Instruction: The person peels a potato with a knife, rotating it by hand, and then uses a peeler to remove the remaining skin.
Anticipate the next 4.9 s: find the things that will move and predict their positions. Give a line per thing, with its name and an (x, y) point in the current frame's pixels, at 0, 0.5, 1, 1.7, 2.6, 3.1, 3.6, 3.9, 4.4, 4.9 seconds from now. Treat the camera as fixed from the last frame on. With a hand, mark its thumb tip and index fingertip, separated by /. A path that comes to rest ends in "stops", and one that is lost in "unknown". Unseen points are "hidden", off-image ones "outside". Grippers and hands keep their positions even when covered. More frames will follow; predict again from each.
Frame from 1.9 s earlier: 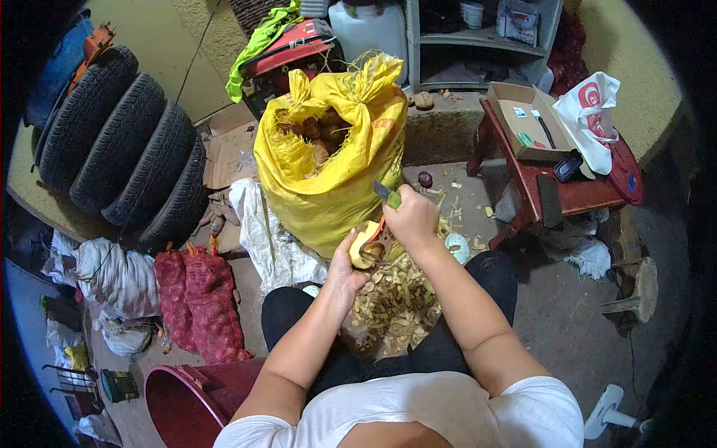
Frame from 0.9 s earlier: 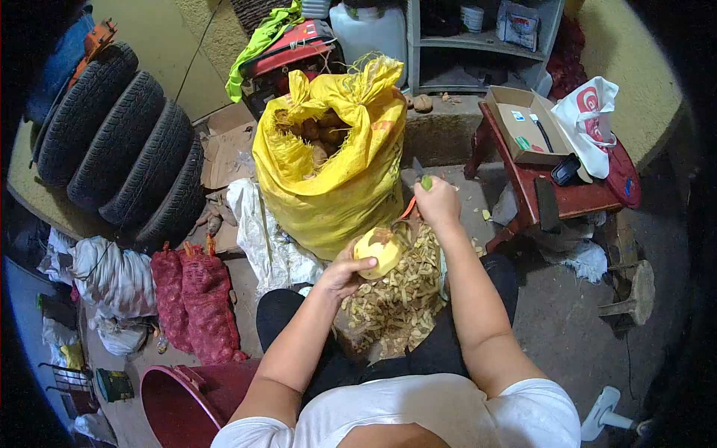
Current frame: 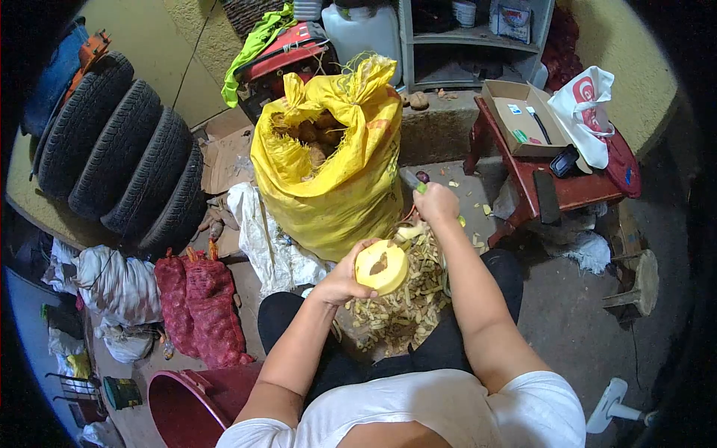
large potato: (381, 267) (373, 250) (374, 252) (376, 255) (374, 250) (375, 249) (382, 260) (370, 251) (376, 256) (379, 271)
green-handled knife: (419, 186) (420, 174) (386, 201) (390, 202) (389, 198) (402, 192) (401, 192) (433, 174) (414, 181) (420, 185)
orange-handled peeler: (410, 217) (399, 207) (380, 241) (381, 238) (381, 237) (389, 230) (391, 227) (411, 202) (398, 221) (407, 215)
left hand: (376, 293)/(381, 241) (381, 271)/(364, 235) (387, 272)/(368, 238) (388, 274)/(369, 244) (385, 272)/(371, 240) (383, 267)/(367, 237) (385, 277)/(371, 245) (377, 272)/(363, 240) (378, 274)/(371, 239) (369, 293)/(379, 245)
right hand: (416, 193)/(427, 196) (412, 178)/(420, 179) (384, 204)/(396, 207) (388, 202)/(396, 201) (387, 204)/(399, 202) (399, 194)/(408, 194) (398, 196)/(407, 198) (424, 176)/(432, 182) (403, 182)/(413, 187) (414, 190)/(423, 193)

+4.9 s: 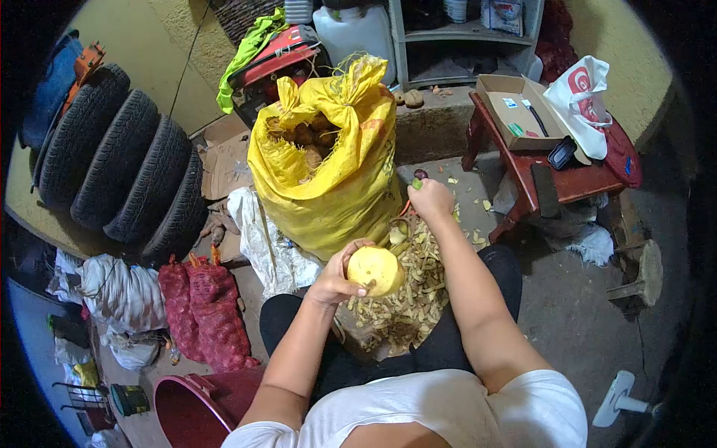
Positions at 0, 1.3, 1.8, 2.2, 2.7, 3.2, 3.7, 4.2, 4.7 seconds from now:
large potato: (374, 271) (374, 244) (355, 231) (358, 236) (358, 251) (360, 262) (356, 263) (351, 249) (358, 245)
green-handled knife: (416, 184) (398, 186) (375, 244) (377, 247) (385, 252) (398, 228) (382, 259) (387, 233) (391, 207)
orange-handled peeler: (403, 214) (391, 222) (390, 278) (388, 282) (397, 286) (404, 264) (405, 292) (411, 248) (370, 239)
left hand: (365, 293)/(375, 245) (370, 258)/(365, 229) (360, 255)/(342, 216) (361, 261)/(345, 220) (354, 273)/(355, 230) (349, 280)/(359, 242) (350, 272)/(353, 243) (336, 245)/(350, 234) (341, 234)/(362, 231)
right hand: (410, 188)/(419, 191) (386, 188)/(402, 190) (377, 254)/(389, 243) (379, 258)/(391, 250) (387, 261)/(397, 250) (397, 240)/(404, 232) (387, 268)/(360, 244) (391, 227)/(394, 237) (378, 208)/(392, 202)

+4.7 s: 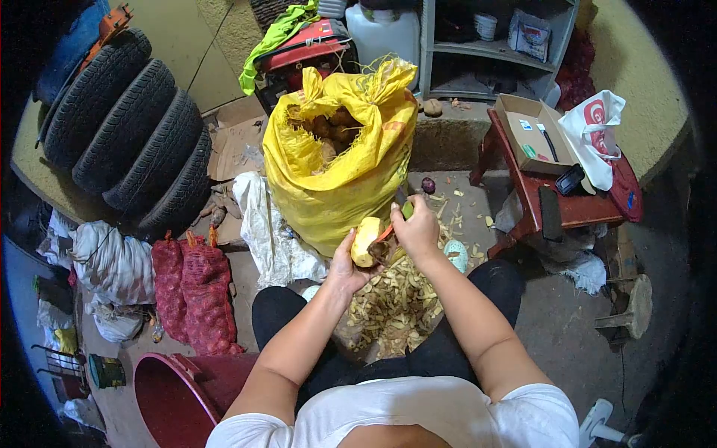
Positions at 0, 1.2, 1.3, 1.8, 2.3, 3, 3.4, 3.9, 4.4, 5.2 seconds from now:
large potato: (367, 242) (365, 247) (368, 245) (371, 248) (370, 243) (376, 249) (366, 250) (369, 243) (381, 253) (369, 248)
green-handled knife: (407, 208) (431, 197) (428, 198) (412, 201) (393, 206) (400, 198) (444, 180) (399, 201) (408, 195) (427, 188)
orange-handled peeler: (382, 237) (420, 217) (408, 229) (394, 229) (377, 241) (387, 236) (422, 206) (383, 240) (396, 232) (435, 245)
left hand: (353, 230)/(372, 229) (342, 230)/(381, 235) (347, 227)/(381, 232) (356, 228)/(381, 229) (355, 225)/(375, 224) (360, 227)/(383, 228) (347, 231)/(373, 233) (354, 227)/(373, 225) (369, 235)/(387, 235) (343, 226)/(378, 229)
right hand: (395, 208)/(408, 204) (418, 200)/(415, 207) (399, 214)/(394, 222) (397, 200)/(404, 204) (388, 214)/(403, 206) (397, 206)/(407, 209) (435, 185)/(444, 191) (394, 210)/(408, 209) (404, 204)/(415, 208) (398, 227)/(383, 233)

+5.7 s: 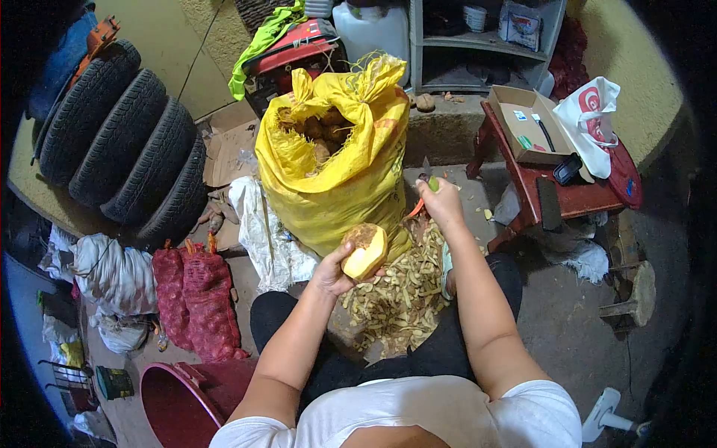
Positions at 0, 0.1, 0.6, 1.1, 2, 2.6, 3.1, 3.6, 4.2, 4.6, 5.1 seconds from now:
large potato: (364, 251) (368, 253) (368, 243) (372, 243) (377, 258) (380, 262) (384, 260) (390, 268) (378, 262) (369, 248) (375, 254)
green-handled knife: (432, 180) (420, 184) (398, 197) (385, 198) (428, 172) (381, 203) (393, 196) (403, 189) (426, 183) (399, 190) (429, 169)
orange-handled peeler: (414, 212) (406, 219) (394, 230) (375, 242) (408, 207) (380, 244) (389, 238) (396, 231) (412, 215) (386, 230) (407, 206)
left hand: (346, 242)/(370, 235) (354, 246)/(375, 234) (340, 229)/(375, 226) (349, 226)/(375, 222) (358, 237)/(381, 237) (367, 240)/(388, 243) (379, 268)/(390, 242) (393, 290)/(393, 243) (377, 287)/(382, 238) (347, 231)/(375, 232) (356, 237)/(381, 240)
right hand: (419, 183)/(425, 192) (410, 187)/(418, 193) (390, 203)/(398, 209) (383, 203)/(396, 201) (423, 178)/(433, 183) (382, 208)/(395, 208) (393, 204)/(404, 205) (405, 198)/(416, 200) (422, 190)/(433, 193) (394, 200)/(407, 199) (426, 175)/(438, 181)

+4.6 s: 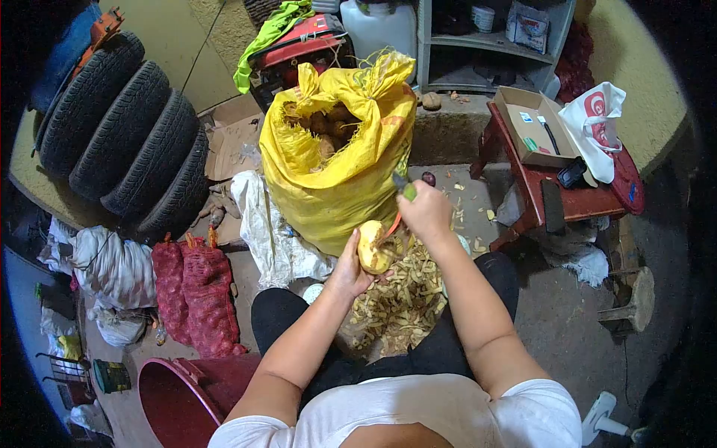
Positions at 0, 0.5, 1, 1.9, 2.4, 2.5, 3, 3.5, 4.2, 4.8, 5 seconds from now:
large potato: (374, 246) (380, 252) (388, 259) (389, 260) (391, 265) (394, 269) (378, 249) (387, 257) (381, 257) (373, 240) (372, 242)
green-handled knife: (407, 188) (436, 168) (392, 195) (444, 169) (385, 204) (400, 190) (432, 176) (398, 199) (438, 178) (406, 203) (406, 194)
orange-handled peeler: (392, 228) (414, 204) (389, 237) (421, 203) (389, 244) (396, 232) (413, 213) (391, 240) (414, 207) (398, 231) (391, 228)
left hand: (352, 228)/(381, 230) (361, 234)/(386, 238) (371, 238)/(393, 241) (399, 277)/(388, 240) (400, 280)/(390, 241) (399, 285)/(396, 243) (367, 240)/(381, 234) (395, 277)/(388, 234) (382, 274)/(388, 238) (352, 231)/(374, 224) (349, 227)/(375, 223)
right hand: (401, 198)/(414, 198) (433, 174)/(445, 180) (392, 203)/(404, 202) (438, 174)/(448, 179) (388, 206)/(399, 207) (404, 193)/(415, 194) (422, 180)/(429, 184) (393, 205)/(404, 202) (429, 180)/(438, 186) (393, 208)/(401, 220) (392, 199)/(402, 202)

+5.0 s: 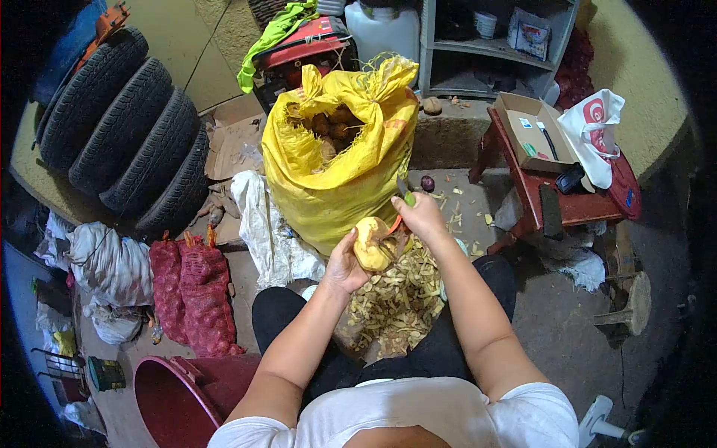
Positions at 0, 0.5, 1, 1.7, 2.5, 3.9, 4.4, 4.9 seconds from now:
large potato: (373, 243) (381, 255) (383, 258) (385, 261) (383, 259) (377, 249) (373, 240) (381, 248)
green-handled knife: (408, 196) (376, 208) (387, 195) (397, 193) (393, 192) (437, 178) (403, 201) (397, 195)
orange-handled peeler: (392, 230) (378, 249) (383, 238) (388, 232) (385, 236) (417, 210) (397, 231) (389, 237)
left hand: (351, 227)/(376, 224) (361, 229)/(386, 231) (368, 235)/(389, 238) (372, 238)/(393, 242) (367, 234)/(387, 238) (373, 244)/(379, 228) (351, 226)/(374, 221) (392, 267)/(378, 226)
right hand: (394, 201)/(404, 204) (379, 211)/(389, 207) (388, 202)/(399, 201) (394, 202)/(405, 204) (392, 199)/(402, 199) (431, 183)/(438, 191) (391, 204)/(394, 215) (395, 201)/(407, 201)

